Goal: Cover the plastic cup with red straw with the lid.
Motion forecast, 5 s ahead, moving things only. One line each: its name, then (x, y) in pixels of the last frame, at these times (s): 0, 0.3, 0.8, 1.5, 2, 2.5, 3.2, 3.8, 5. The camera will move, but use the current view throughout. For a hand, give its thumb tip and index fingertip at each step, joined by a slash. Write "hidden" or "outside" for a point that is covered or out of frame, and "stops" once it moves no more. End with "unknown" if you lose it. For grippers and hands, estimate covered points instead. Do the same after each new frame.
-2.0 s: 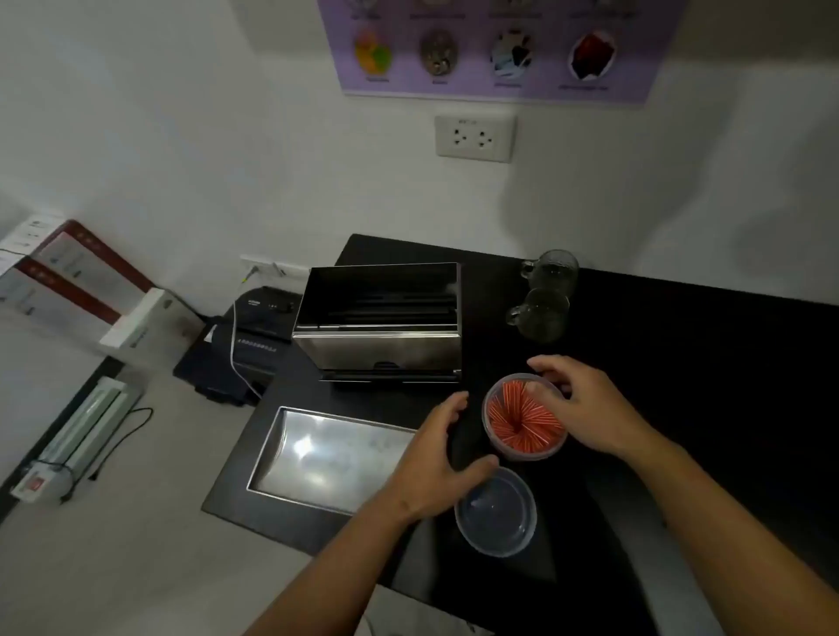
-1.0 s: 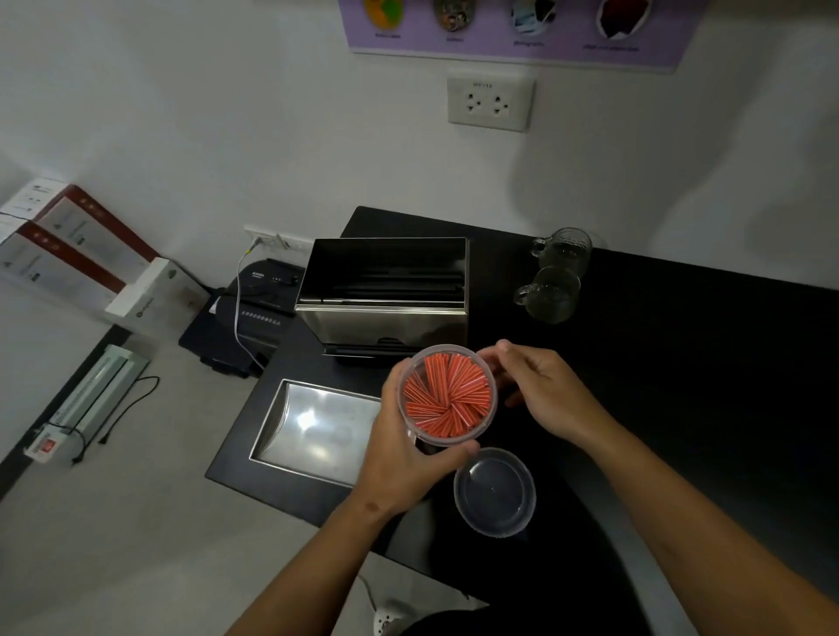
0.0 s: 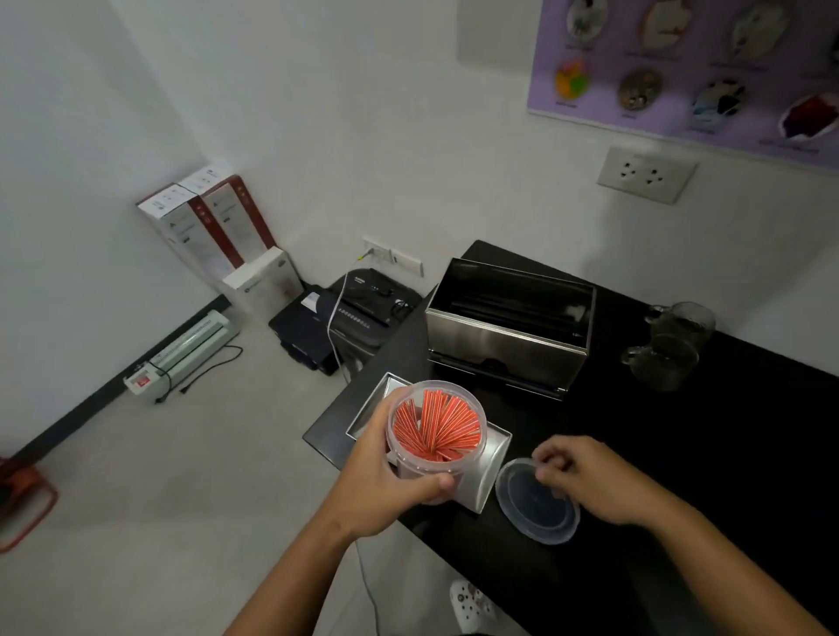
clear plastic cup of red straws: (437, 431) (404, 447) (343, 471) (316, 516) (310, 517) (313, 535) (305, 488) (289, 489) (325, 456)
round clear plastic lid: (537, 500) (491, 452) (362, 427) (293, 478) (286, 475) (291, 509) (288, 497) (273, 516) (296, 412)
left hand: (457, 470)/(424, 383) (426, 472)/(398, 387) (370, 474)/(351, 395) (307, 473)/(317, 400) (296, 460)/(317, 408) (316, 471)/(338, 411) (274, 451)/(307, 437) (256, 437)/(301, 424) (277, 445)/(339, 430)
right hand: (537, 471)/(531, 467) (496, 433)/(479, 429) (394, 447)/(382, 417) (350, 498)/(332, 453) (340, 492)/(327, 446) (304, 534)/(306, 430) (327, 480)/(345, 382) (298, 494)/(317, 375) (307, 464)/(341, 392)

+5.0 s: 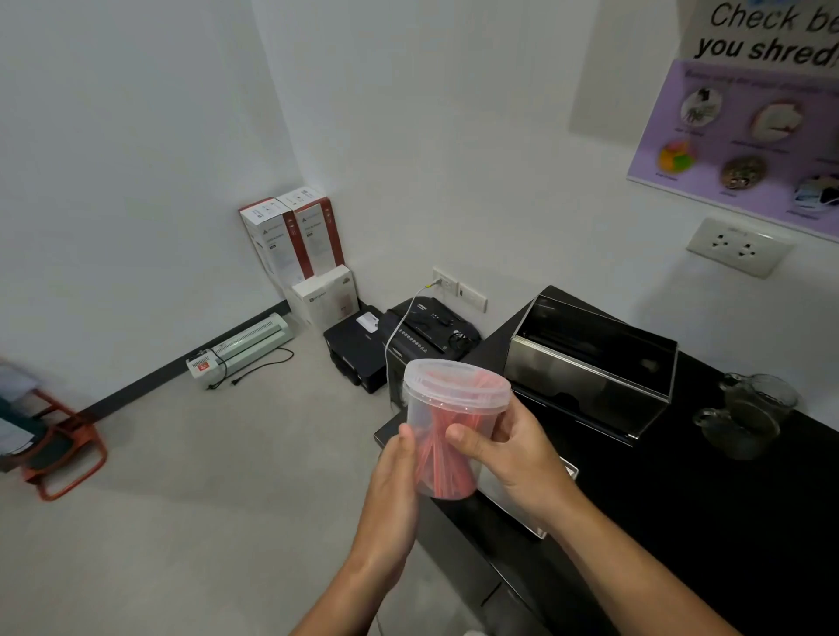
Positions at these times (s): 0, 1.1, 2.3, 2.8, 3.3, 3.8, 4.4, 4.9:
clear plastic cup of red straws: (450, 434) (464, 434) (447, 408) (447, 412) (471, 393) (514, 395) (657, 463) (699, 514)
round clear plastic lid: (456, 383) (442, 392) (416, 370) (425, 372) (448, 365) (512, 382) (657, 452) (702, 511)
left hand: (407, 418)/(447, 420) (467, 393)/(481, 354) (432, 365)/(443, 328) (443, 366)/(454, 329) (416, 359)/(436, 377) (479, 372)/(493, 365) (623, 441)/(633, 434) (660, 501)/(666, 480)
right hand: (441, 435)/(457, 386) (433, 451)/(440, 383) (420, 428)/(428, 358) (430, 423)/(432, 362) (454, 426)/(471, 346) (548, 367)/(533, 368) (688, 442)/(678, 435) (738, 502)/(721, 500)

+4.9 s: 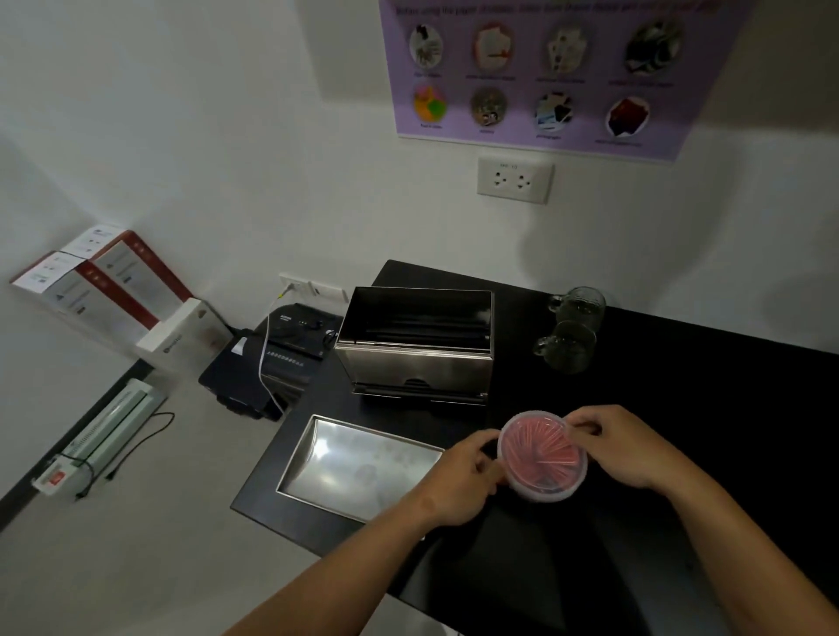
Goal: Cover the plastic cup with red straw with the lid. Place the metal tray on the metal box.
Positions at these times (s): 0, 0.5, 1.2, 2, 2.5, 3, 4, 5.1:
shiny metal tray: (363, 472) (359, 474) (367, 475) (352, 473) (315, 487) (297, 461) (354, 391) (410, 304)
left hand: (506, 460)/(510, 434) (438, 462)/(439, 443) (307, 488)/(320, 505) (294, 488)/(308, 503) (204, 493)/(220, 469) (185, 465)/(196, 442) (289, 411)/(253, 362) (363, 297)/(338, 319)
right hand: (568, 431)/(557, 433) (516, 391)/(508, 367) (376, 442)/(383, 417) (384, 434)/(371, 429) (339, 466)/(339, 434) (321, 567)/(307, 501) (412, 333)/(403, 328) (454, 279)/(468, 264)

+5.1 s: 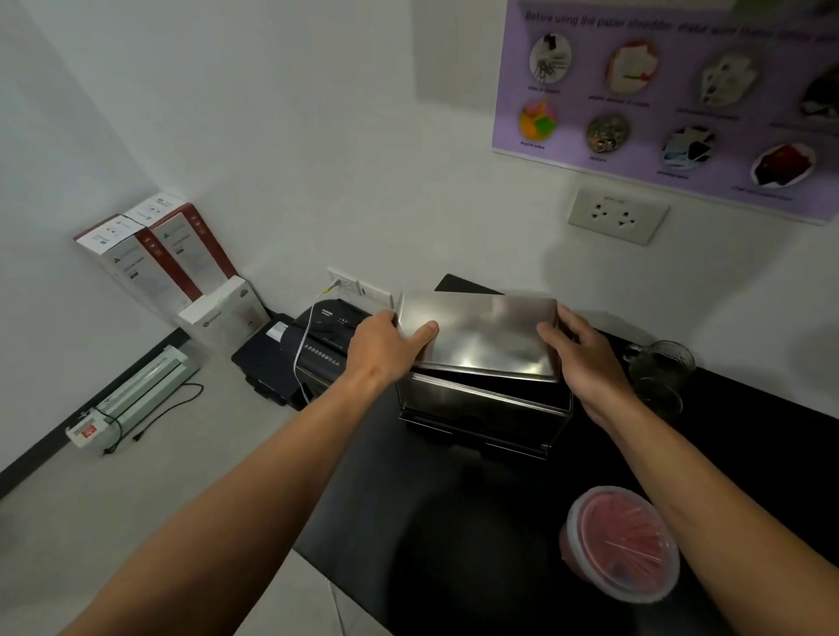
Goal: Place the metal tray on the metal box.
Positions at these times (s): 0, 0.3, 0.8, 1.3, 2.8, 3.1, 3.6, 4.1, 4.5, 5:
shiny metal tray: (477, 334) (484, 341) (492, 347) (497, 352) (487, 353) stops
left hand: (433, 323)/(401, 341) (443, 324)/(412, 332) (450, 330)/(427, 336) (484, 367)/(457, 316) (499, 403)/(506, 370) (500, 401)/(504, 375) (508, 381)/(503, 353) (528, 389)/(534, 372) (460, 364)/(462, 350) (398, 355)/(416, 343)
right hand: (538, 320)/(551, 302) (547, 336)/(559, 319) (562, 345)/(572, 330) (563, 351)/(572, 329) (560, 428)/(557, 383) (560, 427)/(557, 386) (559, 401)/(551, 362) (562, 391)/(553, 353) (533, 389)/(526, 356) (436, 335)/(439, 335)

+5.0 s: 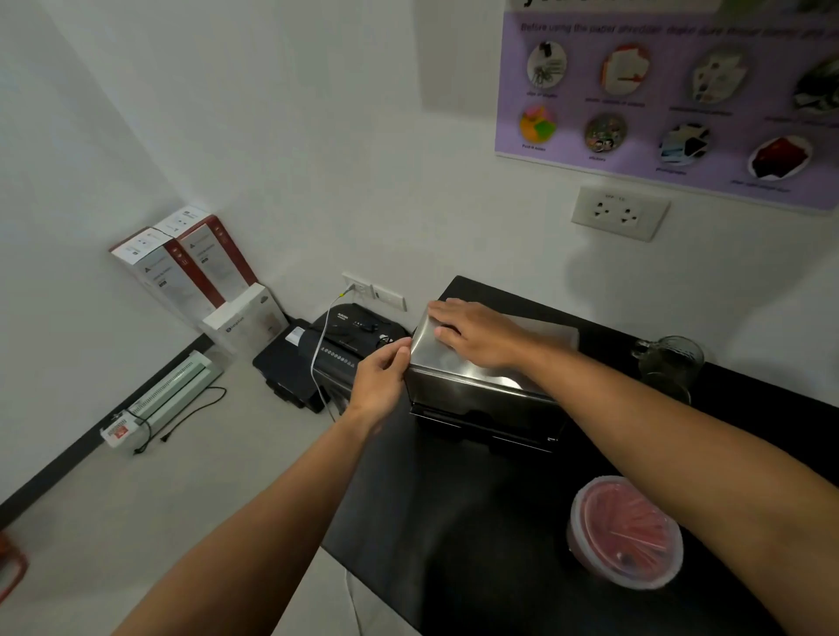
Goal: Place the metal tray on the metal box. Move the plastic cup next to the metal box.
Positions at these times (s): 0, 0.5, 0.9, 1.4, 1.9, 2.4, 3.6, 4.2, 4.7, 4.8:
shiny metal tray: (493, 349) (496, 348) (496, 350) (495, 350) (500, 349) (497, 310) (504, 267) stops
stainless steel dispenser box: (485, 397) (485, 397) (485, 397) (485, 397) (493, 388) (487, 339) (494, 304) stops
left hand: (407, 351)/(423, 338) (407, 349)/(423, 334) (475, 350)/(475, 319) (458, 361)/(445, 321) (450, 361)/(424, 317) (451, 323)/(430, 290) (461, 273)/(450, 253) (494, 395)/(477, 348) (613, 559)/(587, 469) (624, 562)/(621, 488)
right hand: (442, 331)/(445, 331) (451, 341)/(458, 340) (521, 356)/(529, 327) (527, 372)/(550, 324) (528, 395)/(573, 330) (520, 351)/(575, 300) (520, 303)/(576, 264) (609, 420)/(612, 369) (649, 559)/(653, 477) (647, 573)/(657, 485)

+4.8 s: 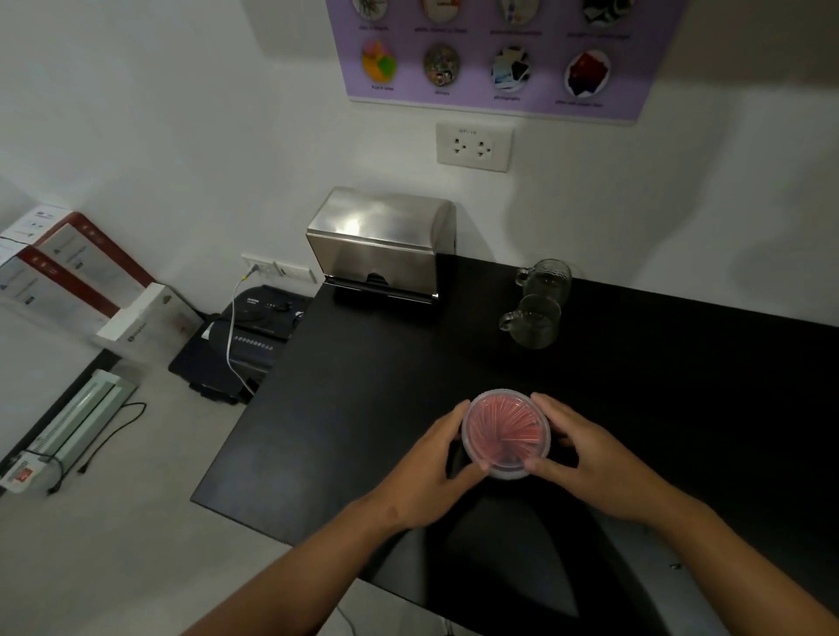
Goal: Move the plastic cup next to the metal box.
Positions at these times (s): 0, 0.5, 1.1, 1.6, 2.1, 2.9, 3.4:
clear plastic cup of red straws: (506, 435) (487, 394) (474, 314) (482, 275) (485, 263) (481, 269) (479, 273)
round clear plastic lid: (506, 431) (487, 386) (476, 301) (482, 261) (485, 248) (482, 253) (481, 255)
left hand: (498, 459)/(493, 398) (473, 418)/(474, 361) (458, 329)/(452, 289) (476, 289)/(466, 265) (484, 271)/(472, 247) (438, 293)/(427, 263) (398, 297)/(388, 263)
right hand: (523, 464)/(530, 389) (501, 416)/(506, 351) (487, 322)/(491, 281) (493, 283)/(493, 245) (499, 271)/(495, 237) (493, 267)/(521, 229) (498, 278)/(480, 255)

